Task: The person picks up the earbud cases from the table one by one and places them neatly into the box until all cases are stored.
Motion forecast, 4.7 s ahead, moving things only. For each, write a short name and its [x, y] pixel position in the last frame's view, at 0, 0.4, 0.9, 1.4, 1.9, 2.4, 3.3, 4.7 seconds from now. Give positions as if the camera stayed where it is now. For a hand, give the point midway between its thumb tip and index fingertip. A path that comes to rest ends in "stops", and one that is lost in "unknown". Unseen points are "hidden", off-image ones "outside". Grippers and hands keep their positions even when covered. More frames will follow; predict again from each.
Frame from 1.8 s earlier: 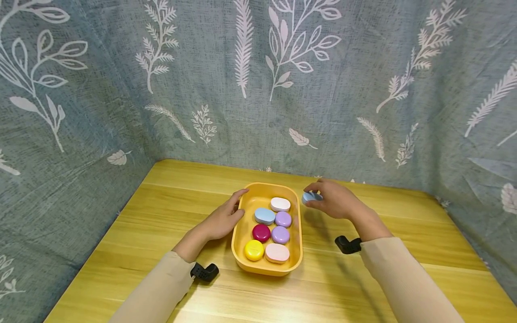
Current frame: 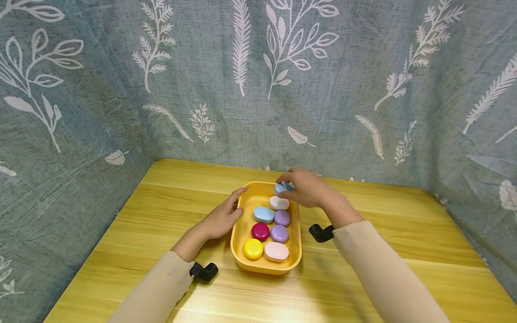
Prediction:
light blue oval earbud case: [284, 189] [278, 189] [271, 190] [263, 192] [258, 195] [256, 197] stops
right hand: [282, 189] [277, 189] [270, 190] [263, 190] [260, 194] [257, 197] [255, 199] [261, 195]

